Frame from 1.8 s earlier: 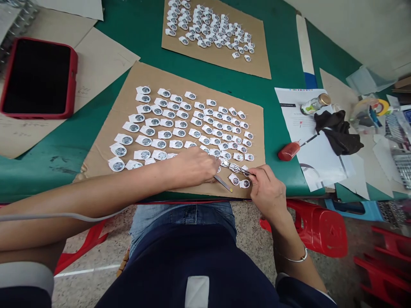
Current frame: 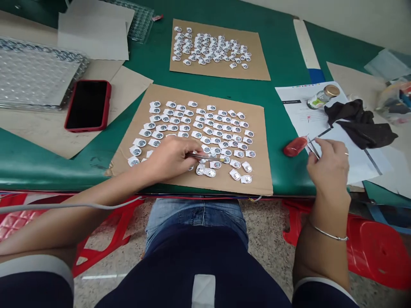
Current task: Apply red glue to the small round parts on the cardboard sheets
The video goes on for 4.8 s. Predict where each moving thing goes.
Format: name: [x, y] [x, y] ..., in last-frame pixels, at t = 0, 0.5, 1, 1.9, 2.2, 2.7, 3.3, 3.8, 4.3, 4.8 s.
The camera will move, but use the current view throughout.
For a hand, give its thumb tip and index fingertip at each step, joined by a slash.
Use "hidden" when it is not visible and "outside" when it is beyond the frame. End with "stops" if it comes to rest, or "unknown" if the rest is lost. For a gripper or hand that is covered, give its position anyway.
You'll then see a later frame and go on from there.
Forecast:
red glue squeeze bottle: [295, 147] [292, 143] [295, 132] [301, 102] [304, 102] [297, 127] [275, 136] stops
metal tweezers with yellow end: [207, 157] [199, 84] [210, 122] [194, 143] [190, 138] [190, 152] [191, 211] [195, 204] [211, 184] [211, 185]
plain metal tweezers: [313, 150] hidden hidden [314, 159] [314, 159] hidden hidden [313, 147] [296, 134] [220, 152]
left hand: [198, 152]/[203, 154] [211, 106]/[225, 111] [226, 133]/[232, 129] [206, 149]/[206, 146] [205, 148]/[205, 145] [194, 148]/[196, 155] [201, 204]/[187, 201] [201, 196]/[188, 193] [210, 181]/[202, 172] [206, 181]/[203, 174]
right hand: [313, 154]/[313, 139] [298, 148]/[296, 135] unknown

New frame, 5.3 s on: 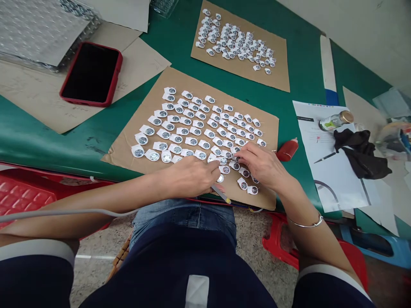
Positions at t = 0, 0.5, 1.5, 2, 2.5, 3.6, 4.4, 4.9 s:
red glue squeeze bottle: [288, 150] [288, 150] [288, 150] [288, 150] [288, 150] [387, 122] [366, 122] [344, 131]
metal tweezers with yellow end: [218, 190] [216, 189] [222, 187] [222, 184] [223, 60] [234, 141] [239, 148] [219, 176]
plain metal tweezers: [234, 157] [234, 157] [235, 157] [325, 149] [312, 152] [321, 172] stops
left hand: [217, 184]/[210, 176] [217, 185]/[212, 173] [224, 185]/[214, 173] [224, 183]/[215, 171] [239, 81]/[246, 87] [247, 155]/[245, 159] [247, 154]/[246, 155] [234, 171]/[236, 170]
right hand: [241, 159]/[236, 157] [241, 158]/[236, 158] [246, 158]/[237, 159] [317, 153]/[319, 146] [305, 157]/[306, 142] [393, 115]/[360, 112] [382, 115]/[344, 117] [366, 123]/[319, 125]

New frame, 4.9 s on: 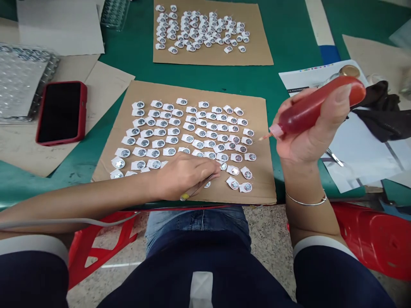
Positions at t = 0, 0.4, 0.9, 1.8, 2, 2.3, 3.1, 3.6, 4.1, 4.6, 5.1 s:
red glue squeeze bottle: [318, 107] [317, 107] [268, 122] [234, 140] [233, 140] [233, 141] [233, 139] [236, 139] [239, 138] [240, 140] [242, 149]
metal tweezers with yellow end: [198, 186] [201, 186] [201, 203] [206, 222] [206, 222] [207, 222] [206, 222] [205, 221] [205, 220] [204, 219] [201, 198]
left hand: [213, 177]/[217, 174] [214, 178]/[214, 176] [213, 181]/[211, 182] [218, 191]/[219, 184] [218, 192]/[219, 184] [219, 193]/[219, 184] [217, 190]/[217, 186] [219, 191]/[219, 185] [218, 188]/[219, 185] [216, 188]/[219, 184] [209, 180]/[206, 185]
right hand: [348, 87]/[293, 103] [349, 87]/[293, 107] [262, 116]/[256, 122] [220, 143]/[224, 144] [219, 144]/[223, 144] [219, 145]/[223, 144] [219, 141]/[223, 144] [221, 142]/[226, 144] [221, 145]/[228, 144] [221, 144]/[229, 143] [223, 162]/[232, 149]

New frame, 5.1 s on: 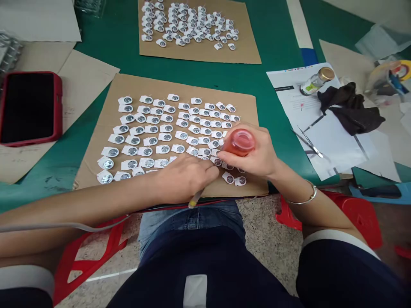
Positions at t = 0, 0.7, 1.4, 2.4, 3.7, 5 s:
red glue squeeze bottle: [239, 144] [256, 161] [253, 163] [252, 166] [271, 158] [248, 125]
metal tweezers with yellow end: [198, 194] [195, 185] [194, 184] [197, 175] [195, 168] [200, 191]
left hand: [206, 176]/[203, 181] [203, 174]/[206, 175] [205, 173]/[208, 175] [205, 171]/[210, 174] [204, 167]/[211, 170] [211, 168]/[209, 171]
right hand: [220, 157]/[229, 144] [241, 160]/[248, 153] [238, 160]/[246, 155] [238, 162]/[244, 158] [269, 152]/[267, 148] [233, 125]/[235, 125]

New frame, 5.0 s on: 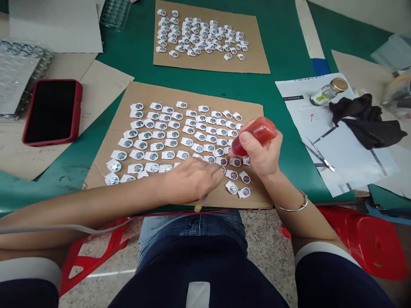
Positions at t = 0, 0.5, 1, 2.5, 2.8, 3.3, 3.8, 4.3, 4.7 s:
red glue squeeze bottle: [254, 136] [244, 140] [243, 140] [247, 142] [250, 147] [264, 163] [260, 162] [260, 166] [259, 166]
metal tweezers with yellow end: [203, 199] [206, 211] [205, 210] [204, 206] [201, 192] [199, 188] [200, 188] [200, 187] [201, 182]
left hand: [215, 177]/[213, 179] [219, 183]/[219, 182] [218, 183]/[219, 182] [217, 180]/[214, 181] [206, 173]/[209, 179] [207, 174]/[209, 176] [205, 173]/[208, 177] [209, 173]/[210, 175] [210, 172]/[213, 174]
right hand: [239, 135]/[241, 135] [226, 143]/[232, 141] [226, 142]/[233, 140] [227, 146]/[238, 140] [228, 157]/[238, 144] [248, 161]/[257, 153] [245, 160]/[253, 154] [243, 164]/[253, 156] [244, 164]/[252, 157]

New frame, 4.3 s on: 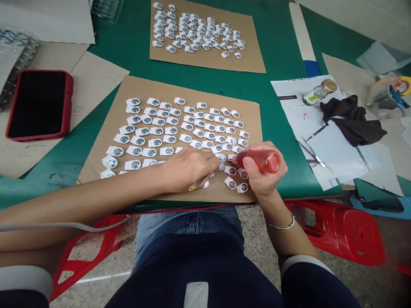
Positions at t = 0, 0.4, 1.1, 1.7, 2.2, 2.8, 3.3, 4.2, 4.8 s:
red glue squeeze bottle: [258, 161] [258, 161] [258, 159] [254, 160] [253, 160] [268, 158] [290, 138] [321, 82] [297, 98]
metal tweezers with yellow end: [200, 182] [200, 177] [201, 171] [201, 165] [201, 163] [199, 163] [198, 159] [199, 149] [193, 152]
left hand: [208, 169]/[210, 171] [210, 168]/[213, 170] [210, 165]/[214, 169] [208, 164]/[214, 168] [211, 163]/[216, 166] [211, 162]/[215, 164] [211, 161]/[217, 163] [216, 147]/[217, 149] [211, 151]/[211, 153]
right hand: [242, 159]/[251, 151] [243, 158]/[250, 152] [244, 157]/[250, 151] [241, 158]/[247, 152] [239, 159]/[245, 151] [265, 154]/[267, 146] [313, 123]/[280, 132] [376, 44]/[308, 75] [315, 75]/[292, 89]

